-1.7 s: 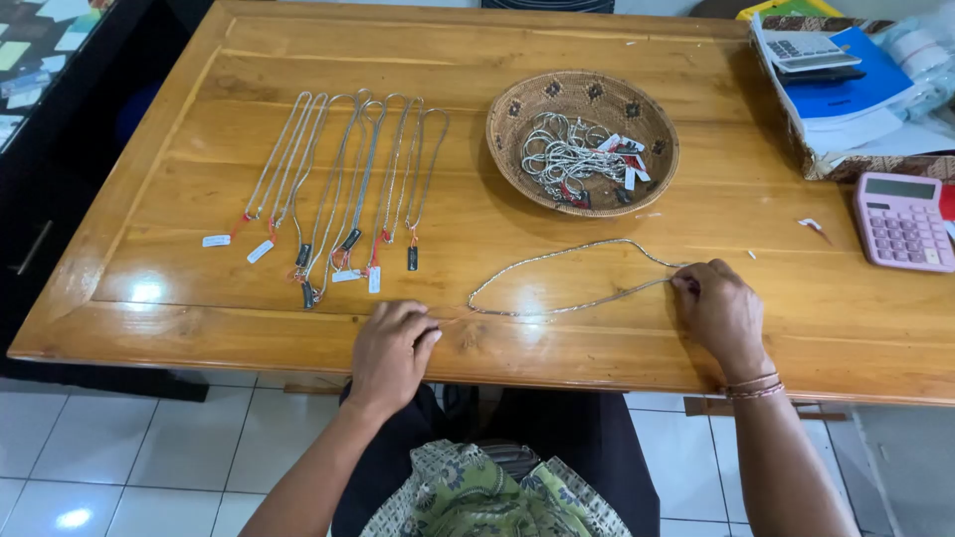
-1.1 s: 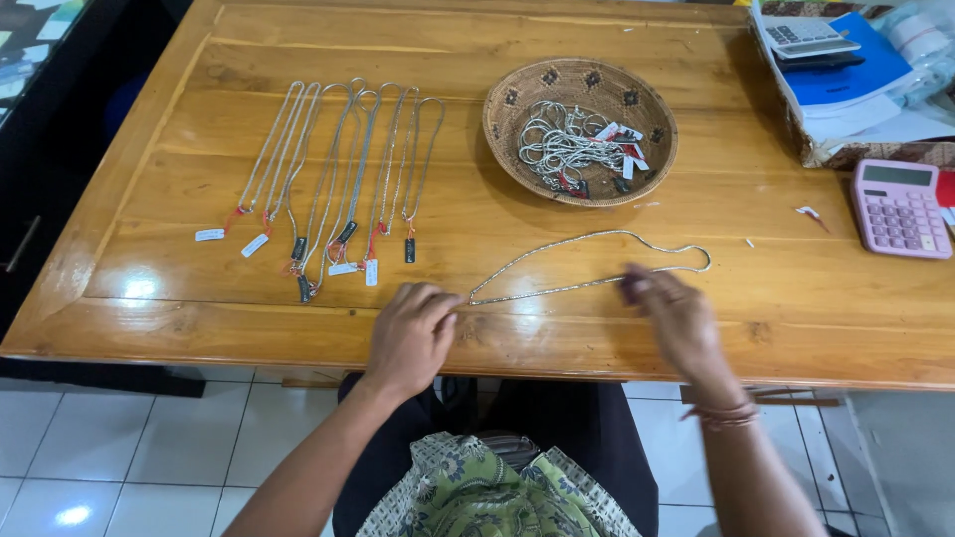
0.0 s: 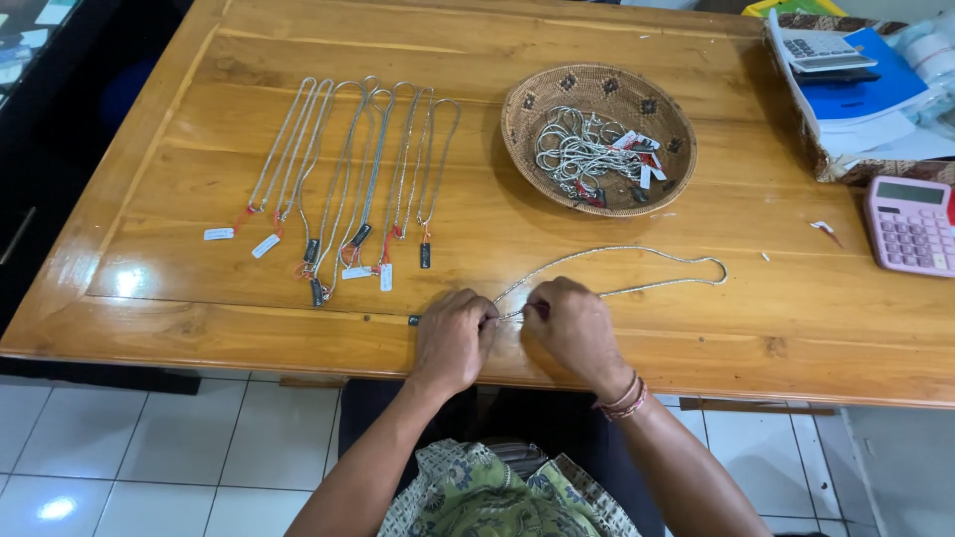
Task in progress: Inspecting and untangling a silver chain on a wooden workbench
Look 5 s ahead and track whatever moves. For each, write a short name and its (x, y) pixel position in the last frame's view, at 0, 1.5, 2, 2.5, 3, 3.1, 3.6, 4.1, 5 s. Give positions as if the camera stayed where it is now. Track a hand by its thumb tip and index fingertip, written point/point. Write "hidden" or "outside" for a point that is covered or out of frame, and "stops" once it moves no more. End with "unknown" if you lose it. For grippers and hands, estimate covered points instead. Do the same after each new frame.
small maroon polishing cloth: (537, 309) (523, 324) (534, 322) (534, 313) (508, 318) (551, 311) (499, 303) (492, 302) (541, 291)
right hand: (532, 313)/(534, 308) (515, 322)/(512, 315) (527, 320)/(523, 317) (530, 325)/(526, 319) (508, 330)/(506, 322) (549, 317)/(547, 312) (500, 308)/(498, 304) (493, 312)/(490, 309) (559, 304)/(549, 292)

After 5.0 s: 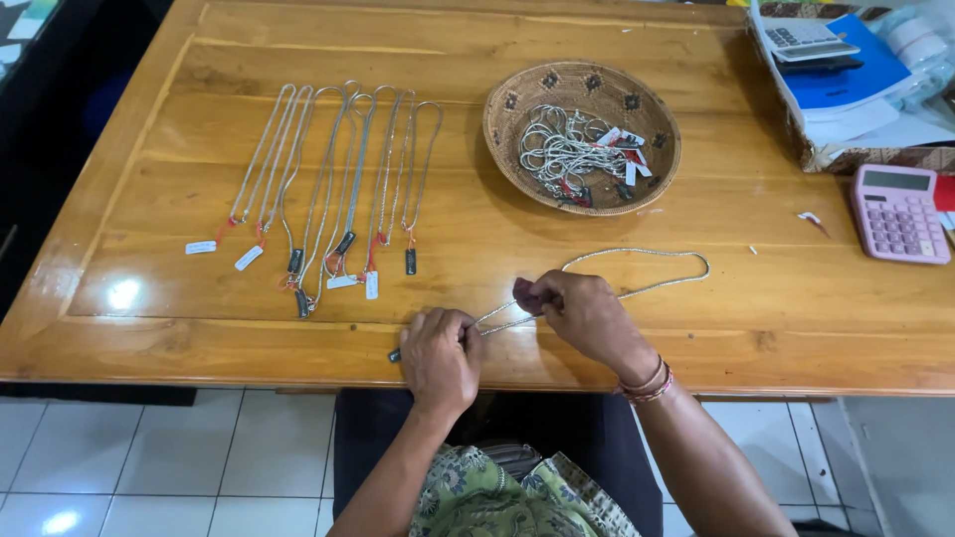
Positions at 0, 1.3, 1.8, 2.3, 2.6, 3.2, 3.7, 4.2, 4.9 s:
small maroon polishing cloth: (528, 295) (513, 304) (513, 298) (538, 296) (490, 316) (547, 296) (579, 284) (486, 339) (504, 332)
left hand: (473, 330)/(468, 333) (474, 329)/(469, 334) (474, 330)/(469, 333) (476, 330)/(470, 334) (472, 332)/(468, 335) (470, 329)/(467, 334) (471, 328)/(470, 334) (476, 344)/(473, 346) (485, 348)/(479, 348)
right hand: (547, 307)/(536, 296) (515, 311)/(508, 304) (515, 299)/(509, 294) (541, 298)/(540, 299) (491, 317)/(487, 314) (545, 298)/(538, 295) (572, 287)/(566, 282) (479, 339)/(475, 332) (497, 332)/(496, 328)

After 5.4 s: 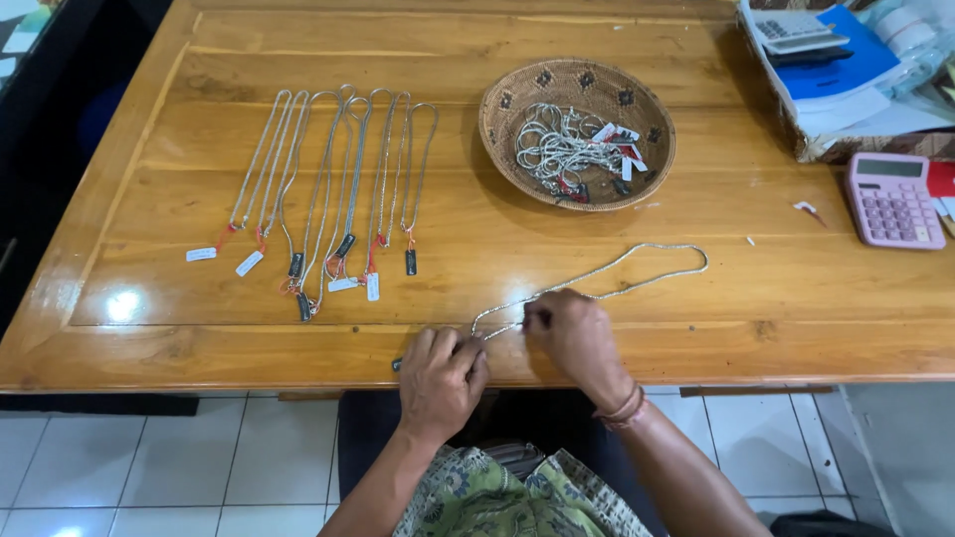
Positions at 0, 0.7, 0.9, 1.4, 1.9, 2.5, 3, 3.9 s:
small maroon polishing cloth: (536, 316) (491, 340) (554, 316) (543, 319) (532, 328) (601, 306) (557, 322) (582, 318)
left hand: (483, 351)/(479, 345) (478, 351)/(475, 343) (478, 353)/(479, 341) (478, 349)/(475, 352) (475, 355)/(475, 349) (474, 353)/(475, 348) (560, 403)/(529, 334) (552, 400)/(531, 338)
right hand: (532, 323)/(530, 317) (484, 342)/(483, 336) (554, 323)/(555, 318) (543, 323)/(537, 321) (533, 328)/(518, 334) (605, 310)/(603, 303) (562, 324)/(552, 325) (580, 317)/(572, 315)

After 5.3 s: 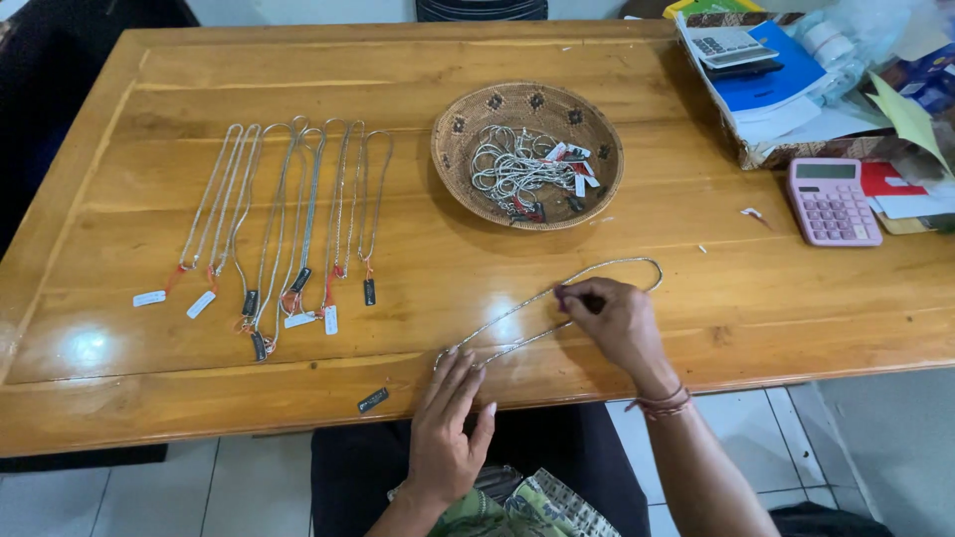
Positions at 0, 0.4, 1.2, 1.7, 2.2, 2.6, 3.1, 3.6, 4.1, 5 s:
long silver chain necklace with tag: (545, 312) (548, 307) (548, 314) (545, 315) (553, 316) (543, 324) (540, 329) stops
small maroon polishing cloth: (569, 301) (523, 308) (580, 282) (600, 272) (639, 273) (576, 329) (600, 320) (572, 301) (573, 300) (611, 286)
left hand: (491, 403)/(484, 368) (508, 401)/(472, 343) (511, 412)/(470, 349) (509, 413)/(469, 349) (478, 383)/(464, 346) (577, 403)/(546, 343) (555, 414)/(538, 360) (568, 374)/(532, 313) (557, 381)/(509, 308) (556, 366)/(511, 309)
right hand: (564, 302)/(560, 298) (521, 310)/(517, 308) (577, 283)/(569, 279) (597, 272)/(590, 271) (633, 274)/(631, 270) (569, 327)/(561, 318) (599, 321)/(587, 311) (567, 303)/(559, 294) (572, 305)/(565, 296) (610, 290)/(599, 283)

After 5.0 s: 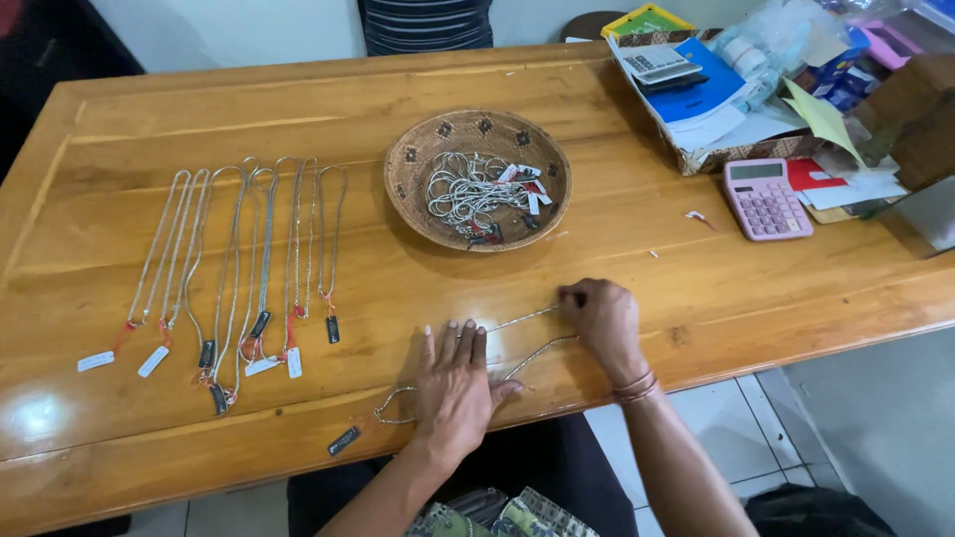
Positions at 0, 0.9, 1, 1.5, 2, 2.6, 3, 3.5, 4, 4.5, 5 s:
long silver chain necklace with tag: (501, 349) (495, 353) (489, 353) (493, 353) (500, 350) (505, 351) (497, 360) (497, 361) (536, 358) (526, 366) (529, 366)
small maroon polishing cloth: (571, 298) (529, 349) (551, 336) (541, 318) (561, 307) (603, 296) (631, 319) (565, 310) hidden hidden hidden
left hand: (526, 383)/(478, 330) (472, 359)/(472, 327) (464, 363)/(455, 322) (489, 362)/(475, 327) (496, 370)/(473, 326) (493, 371)/(474, 327) (426, 402)/(431, 385) (454, 440)/(450, 427) (447, 447)/(446, 440) stops
right hand: (570, 302)/(561, 296) (520, 347)/(514, 341) (557, 338)/(546, 336) (540, 321)/(531, 314) (562, 308)/(558, 300) (601, 294)/(594, 288) (644, 323)/(632, 310) (561, 309)/(564, 304) (633, 295)/(640, 297) (535, 349)/(534, 338) (560, 317)/(564, 324)

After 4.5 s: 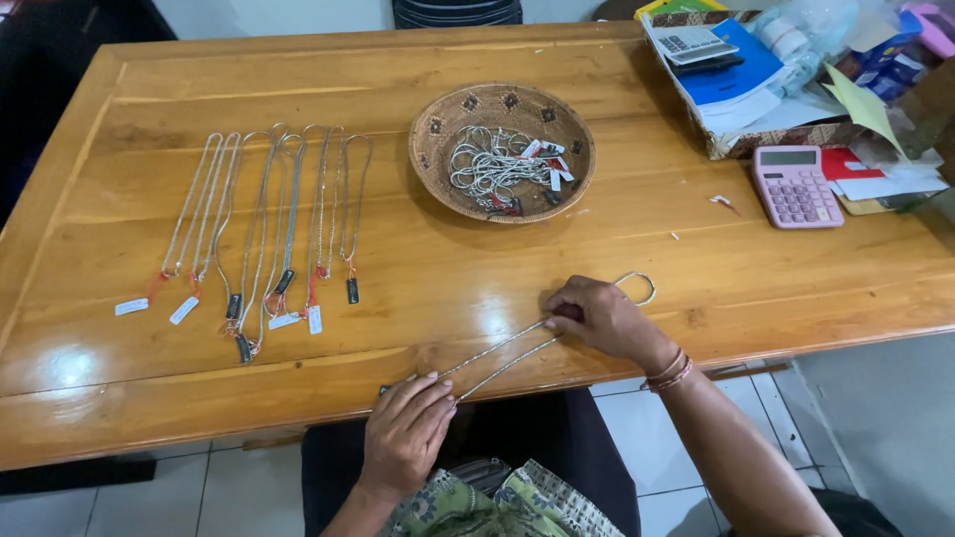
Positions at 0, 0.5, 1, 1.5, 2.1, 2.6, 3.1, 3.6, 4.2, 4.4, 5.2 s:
long silver chain necklace with tag: (537, 336) (540, 337) (545, 336) (539, 334) (539, 310) (553, 301) (553, 300) (549, 296) stops
small maroon polishing cloth: hidden hidden hidden hidden hidden hidden hidden (469, 340) (470, 348) (476, 360) (490, 372)
left hand: (454, 406)/(456, 397) (454, 407)/(454, 401) (454, 409)/(455, 401) (415, 374)/(415, 362) (429, 336)/(416, 328) (416, 353)/(412, 339) (453, 378)/(453, 349) (452, 363)/(449, 354) (468, 362)/(474, 358) (465, 365)/(467, 359) (474, 377)/(473, 369)
right hand: (547, 323)/(547, 312) (574, 294)/(577, 301) (679, 288)/(669, 270) (661, 300)/(659, 304) (636, 256)/(643, 253) (642, 291)/(640, 272) (597, 330)/(576, 299) (465, 353)/(457, 330) (478, 373)/(476, 363) (493, 375)/(492, 365) (498, 389)/(500, 388)

